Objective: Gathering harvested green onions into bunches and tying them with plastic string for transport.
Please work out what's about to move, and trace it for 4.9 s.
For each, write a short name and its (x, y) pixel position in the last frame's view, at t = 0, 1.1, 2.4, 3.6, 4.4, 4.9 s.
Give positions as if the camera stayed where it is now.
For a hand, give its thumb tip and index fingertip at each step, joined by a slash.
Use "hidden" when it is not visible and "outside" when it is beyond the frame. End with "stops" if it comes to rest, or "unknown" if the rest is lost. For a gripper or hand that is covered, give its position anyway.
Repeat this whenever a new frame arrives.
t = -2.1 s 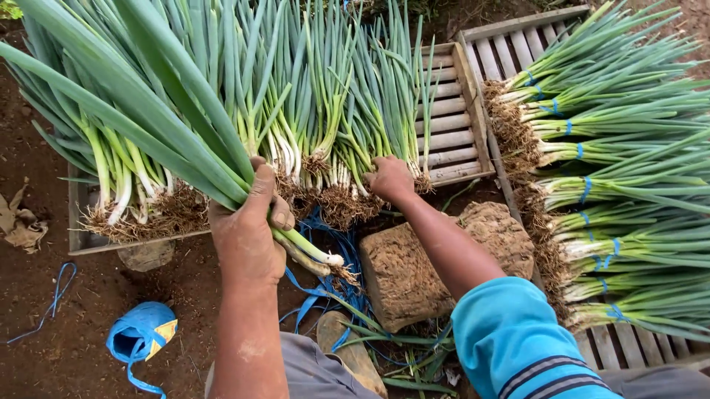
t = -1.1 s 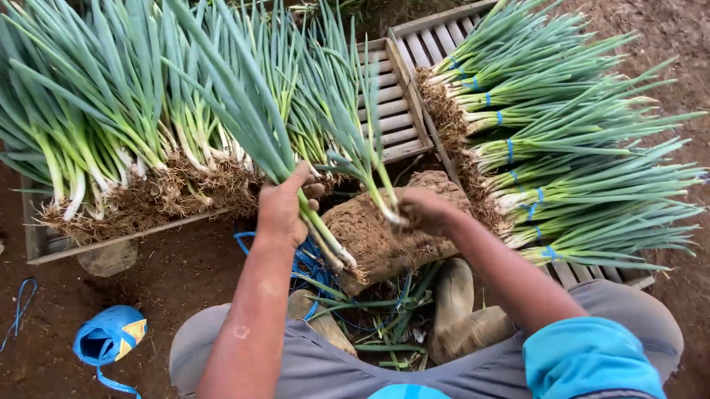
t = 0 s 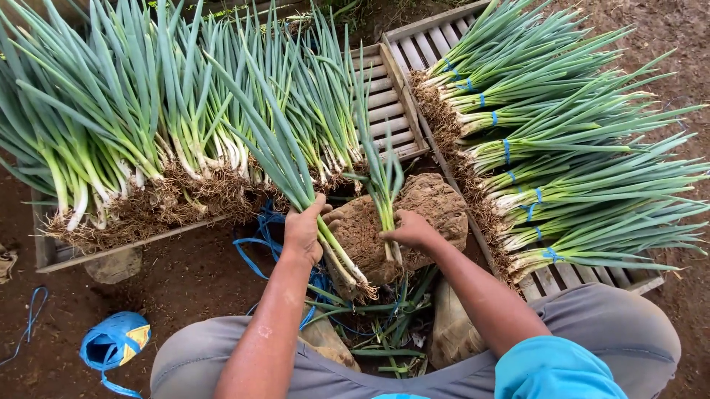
bunch of green onions: (293, 183) (291, 180) (277, 173) (271, 174) (296, 176) (289, 173)
left hand: (319, 196)/(312, 198) (319, 181)/(304, 176) (317, 182)/(307, 180) (310, 177)/(300, 168) (315, 181)/(270, 178) (303, 184)/(286, 184)
right hand: (377, 239)/(389, 226) (335, 241)/(333, 208) (339, 228)/(331, 222) (333, 233)/(328, 227) (319, 258)/(312, 244) (320, 248)/(311, 249)

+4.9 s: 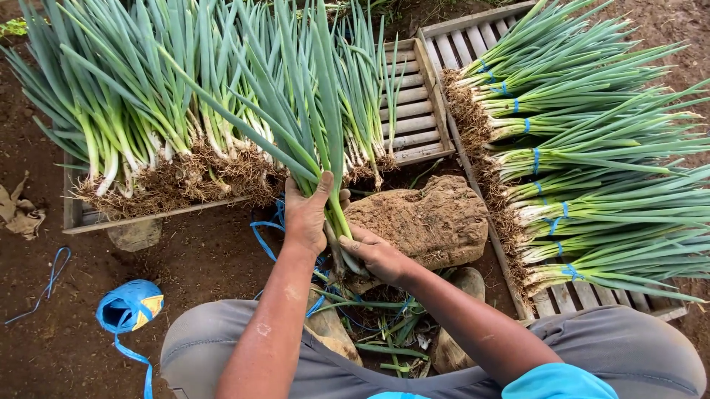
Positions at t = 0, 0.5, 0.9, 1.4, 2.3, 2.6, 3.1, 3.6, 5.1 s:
bunch of green onions: (315, 161) (308, 165) (307, 164) (305, 166) (315, 160) (298, 151) (236, 121) (245, 113) (251, 116)
left hand: (328, 173)/(310, 171) (313, 170)/(295, 173) (303, 170)/(288, 177) (312, 173)/(291, 176) (351, 175)/(324, 174) (332, 171)/(309, 173) (274, 140)/(255, 138) (281, 131)/(268, 127) (285, 128)/(275, 126)
right hand: (339, 238)/(330, 238) (350, 214)/(346, 208) (356, 213)/(359, 182) (352, 220)/(348, 190) (335, 238)/(336, 241) (321, 243)/(316, 243) (386, 166)/(391, 164) (367, 155)/(377, 151) (361, 177)/(370, 175)

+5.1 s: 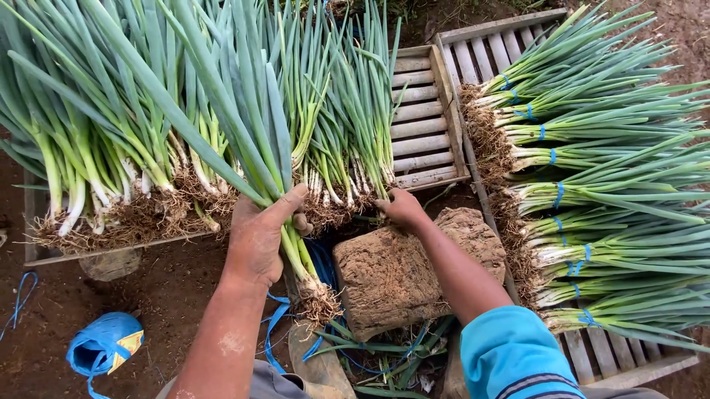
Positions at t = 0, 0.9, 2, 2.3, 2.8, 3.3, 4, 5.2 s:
bunch of green onions: (262, 172) (352, 222) (347, 242) (350, 243) (362, 244) (358, 245) (367, 248) (368, 235)
left hand: (303, 188)/(289, 181) (378, 248)/(357, 237) (369, 258)/(373, 258) (358, 255)/(375, 256) (389, 267)/(382, 261) (379, 256)/(379, 255) (354, 257)/(378, 250) (399, 251)/(390, 251)
right hand: (374, 208)/(383, 204) (412, 283)/(400, 276) (432, 280)/(426, 273) (429, 298)/(431, 297) (412, 328)/(418, 319) (404, 322)/(412, 315) (429, 292)/(427, 278) (404, 325)/(408, 289)

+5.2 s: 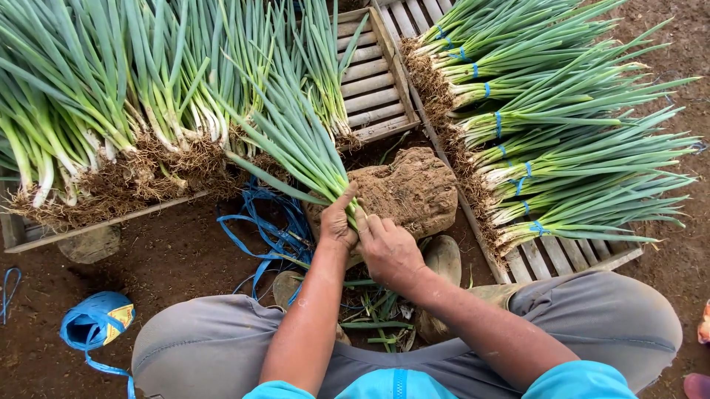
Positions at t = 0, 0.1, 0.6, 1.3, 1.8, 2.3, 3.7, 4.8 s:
bunch of green onions: (322, 172) (318, 173) (330, 179) (315, 165) (301, 163) (323, 172) (367, 177) (367, 192)
piece of blue plastic string: hidden hidden hidden hidden (388, 269) (400, 202) (334, 235) (351, 212)
left hand: (354, 186)/(349, 192) (351, 184)/(343, 186) (377, 199)/(364, 193) (358, 180)/(341, 163) (338, 174)/(327, 166) (359, 186)/(352, 182) (375, 231)/(360, 223) (351, 201)/(365, 220)
right hand: (361, 243)/(358, 207) (353, 241)/(355, 210) (450, 222)/(409, 211) (359, 239)/(361, 218) (389, 253)/(398, 250) (422, 185)/(421, 188) (352, 224)/(349, 220) (415, 184)/(412, 179)

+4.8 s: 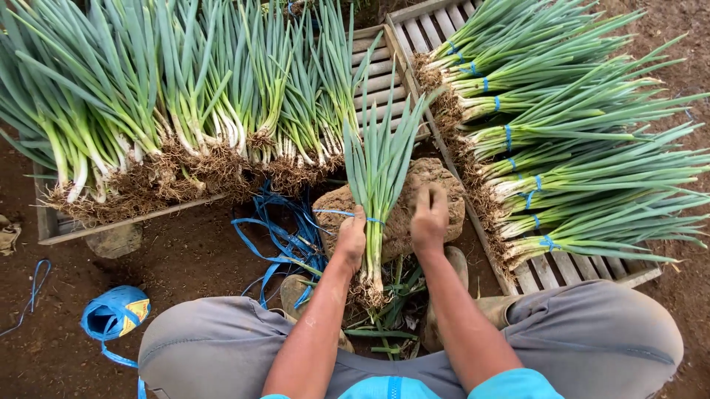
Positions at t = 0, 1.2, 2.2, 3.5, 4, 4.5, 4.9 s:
bunch of green onions: (376, 197) (373, 187) (356, 195) (360, 197) (364, 191) stops
piece of blue plastic string: (361, 216) (365, 221) (363, 228) (362, 222) (364, 222) (376, 220) (373, 218)
left hand: (360, 206)/(373, 224) (390, 215)/(379, 217) (383, 218)/(362, 226) (339, 225)/(337, 232) (361, 209)/(364, 216) (373, 227)/(379, 215) (373, 221)/(377, 218)
right hand: (423, 190)/(420, 185) (380, 221)/(378, 214) (384, 230)/(383, 235) (379, 223)/(381, 226) (367, 227)/(379, 226) (380, 224)/(381, 222) (379, 213)/(378, 209)

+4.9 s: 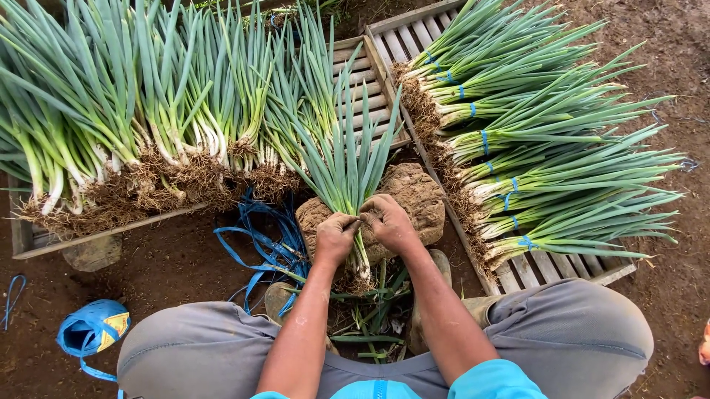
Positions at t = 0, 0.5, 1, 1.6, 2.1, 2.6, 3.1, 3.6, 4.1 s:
left hand: (358, 224)/(362, 221) (357, 222)/(357, 221) (358, 226)/(359, 223) (355, 225)/(354, 223) (347, 227)/(345, 227) (350, 218)/(351, 219) (362, 230)/(363, 225) (356, 226)/(354, 225) (351, 229)/(351, 228)
right hand: (363, 216)/(363, 212) (361, 233)/(360, 228) (362, 224)/(354, 213) (364, 222)/(366, 221) (376, 214)/(375, 218) (362, 225)/(363, 225) (360, 215)/(366, 218) (361, 223)/(358, 221) (357, 227)/(358, 230)

